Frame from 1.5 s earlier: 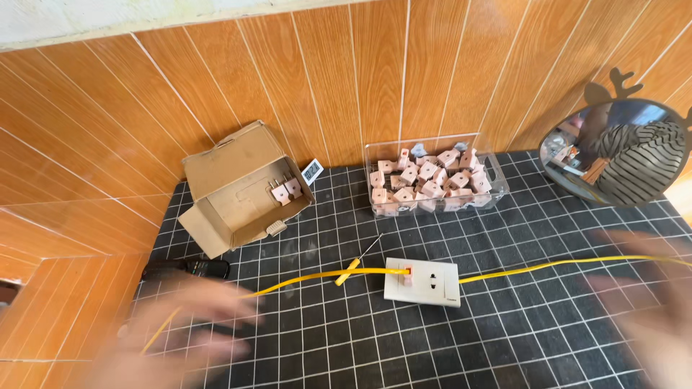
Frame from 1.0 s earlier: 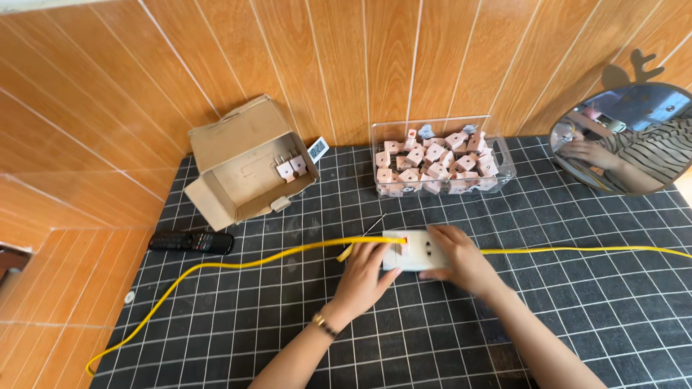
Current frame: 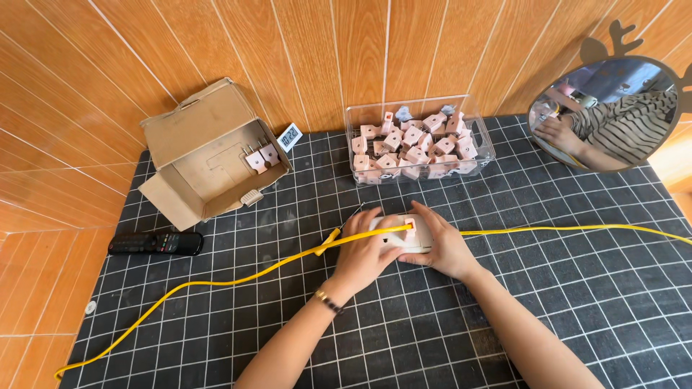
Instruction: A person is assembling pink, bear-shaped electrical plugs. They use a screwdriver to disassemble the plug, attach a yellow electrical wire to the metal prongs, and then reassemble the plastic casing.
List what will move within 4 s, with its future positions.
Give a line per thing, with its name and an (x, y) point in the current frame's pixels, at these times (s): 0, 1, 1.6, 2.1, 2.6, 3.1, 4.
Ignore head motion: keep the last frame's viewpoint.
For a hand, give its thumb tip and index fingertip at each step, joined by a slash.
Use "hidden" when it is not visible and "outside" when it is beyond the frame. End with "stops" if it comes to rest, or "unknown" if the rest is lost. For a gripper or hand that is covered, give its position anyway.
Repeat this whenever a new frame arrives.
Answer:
left hand: (400, 249)/(395, 219) (392, 255)/(384, 215) (391, 255)/(381, 207) (391, 255)/(386, 215) (391, 255)/(381, 209) (391, 255)/(383, 214) (390, 254)/(379, 207)
right hand: (400, 262)/(412, 203) (398, 261)/(405, 208) (399, 261)/(407, 206) (399, 260)/(403, 215) (399, 260)/(404, 209) (400, 261)/(409, 205) (467, 346)/(470, 273)

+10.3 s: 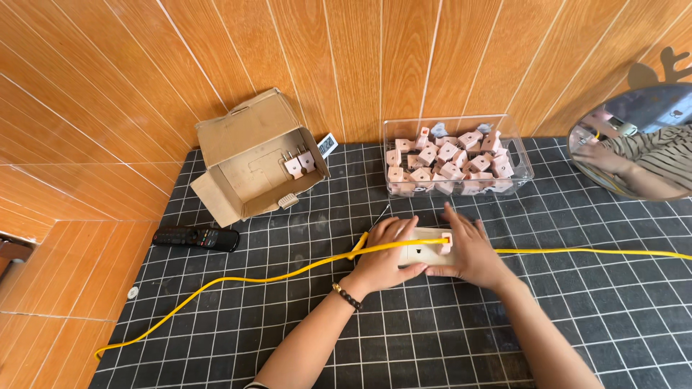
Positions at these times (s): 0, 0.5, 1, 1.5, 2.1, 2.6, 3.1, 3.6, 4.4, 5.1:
white power socket with yellow cord: (426, 247) (416, 238) (516, 218) (546, 224) stops
yellow electrical wire: (262, 281) (258, 272) (251, 264) (250, 261) (260, 272) (266, 279) (268, 284) (265, 283) (270, 290) (273, 286)
yellow-handled screwdriver: (363, 237) (363, 237) (363, 237) (363, 237) (363, 237) (383, 224) (416, 232) (415, 230) (416, 230) (411, 239)
pink bear-shaped plug: (444, 243) (435, 261) (426, 241) (428, 233) (449, 228) (449, 228) (453, 225) (452, 226) (462, 222) (453, 231)
left hand: (424, 267)/(418, 218) (438, 266)/(440, 249) (419, 251)/(423, 233) (418, 242)/(423, 224) (402, 241)/(402, 243) (372, 236)/(374, 231) (410, 239)/(414, 230) (409, 239)/(416, 231) (407, 234)/(414, 224) (401, 243)/(408, 231)
right hand: (427, 276)/(447, 202) (429, 283)/(432, 216) (500, 238)/(539, 192) (461, 226)/(464, 225) (459, 223)/(444, 214) (460, 225)/(444, 213) (466, 222)/(446, 209) (462, 225)/(449, 211) (468, 219)/(462, 213) (457, 226)/(452, 223)

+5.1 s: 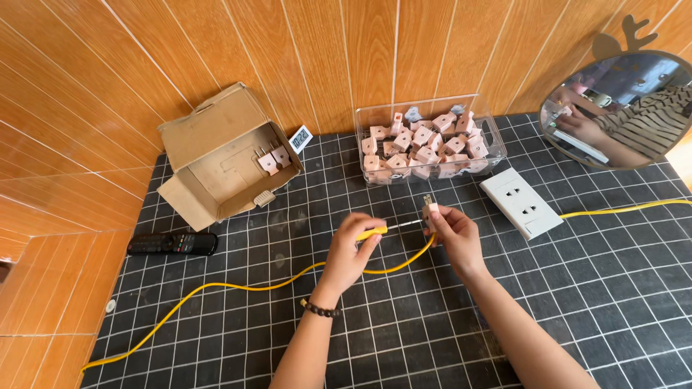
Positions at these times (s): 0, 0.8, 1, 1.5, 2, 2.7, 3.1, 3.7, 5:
yellow-handled screwdriver: (382, 230) (367, 215) (368, 213) (366, 231) (356, 232) (354, 228) (354, 227) (364, 231) (363, 219)

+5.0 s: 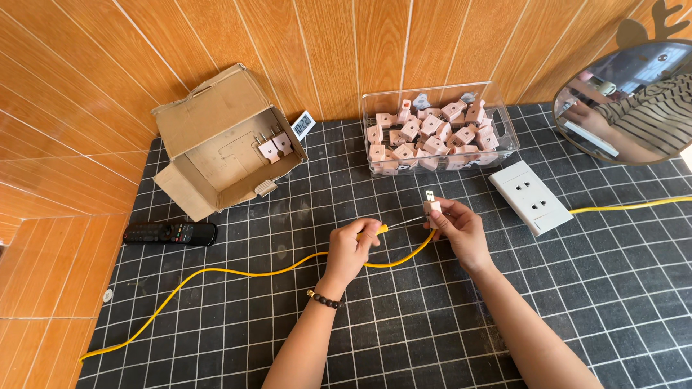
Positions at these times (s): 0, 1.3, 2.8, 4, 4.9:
yellow-handled screwdriver: (384, 228) (384, 226) (400, 264) (396, 259) (386, 224)
pink bear-shaped plug: (432, 212) (444, 211) (445, 211) (448, 204) (449, 215)
pink plug casing half: hidden hidden (465, 214) (457, 184) (457, 184)
metal plug prong: hidden hidden hidden (442, 190) (448, 207)
left hand: (379, 227)/(382, 223) (374, 222)/(381, 223) (396, 258)/(403, 247) (400, 248)/(401, 244) (386, 232)/(387, 220)
right hand: (431, 211)/(431, 199) (438, 209)/(436, 198) (444, 203)/(436, 201) (458, 199)/(449, 193) (450, 203)/(442, 200)

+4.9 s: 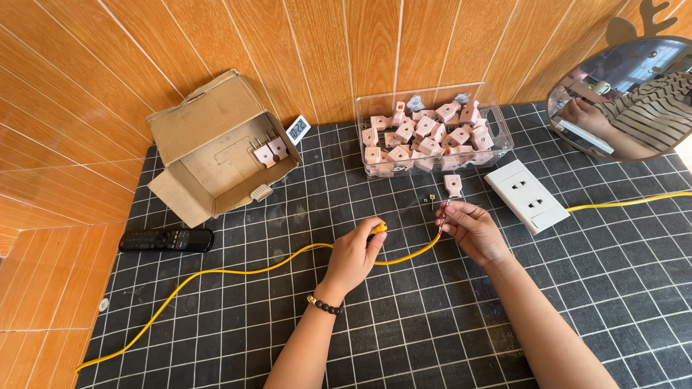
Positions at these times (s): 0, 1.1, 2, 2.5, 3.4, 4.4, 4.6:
yellow electrical wire: (254, 272) (256, 271) (255, 271) (256, 271) (214, 252) stops
yellow-handled screwdriver: (383, 227) (386, 229) (384, 231) (397, 254) (385, 244) (386, 251) (377, 245)
pink bear-shaped plug: (447, 216) (442, 219) (441, 220) (443, 217) (460, 218) (448, 208) (434, 225)
metal plug prong: (446, 209) (439, 212) (437, 213) (440, 210) (416, 234) (404, 243) (397, 235)
left hand: (384, 234)/(384, 222) (382, 235)/(389, 221) (387, 232)/(389, 224) (406, 260)/(398, 251) (391, 241)/(393, 232) (390, 241)/(398, 236) (385, 235)/(392, 230)
right hand: (448, 205)/(440, 202) (438, 214)/(436, 208) (436, 215)/(435, 210) (441, 208)/(439, 204) (417, 233)/(416, 227) (446, 211)/(443, 207) (443, 210)/(424, 228)

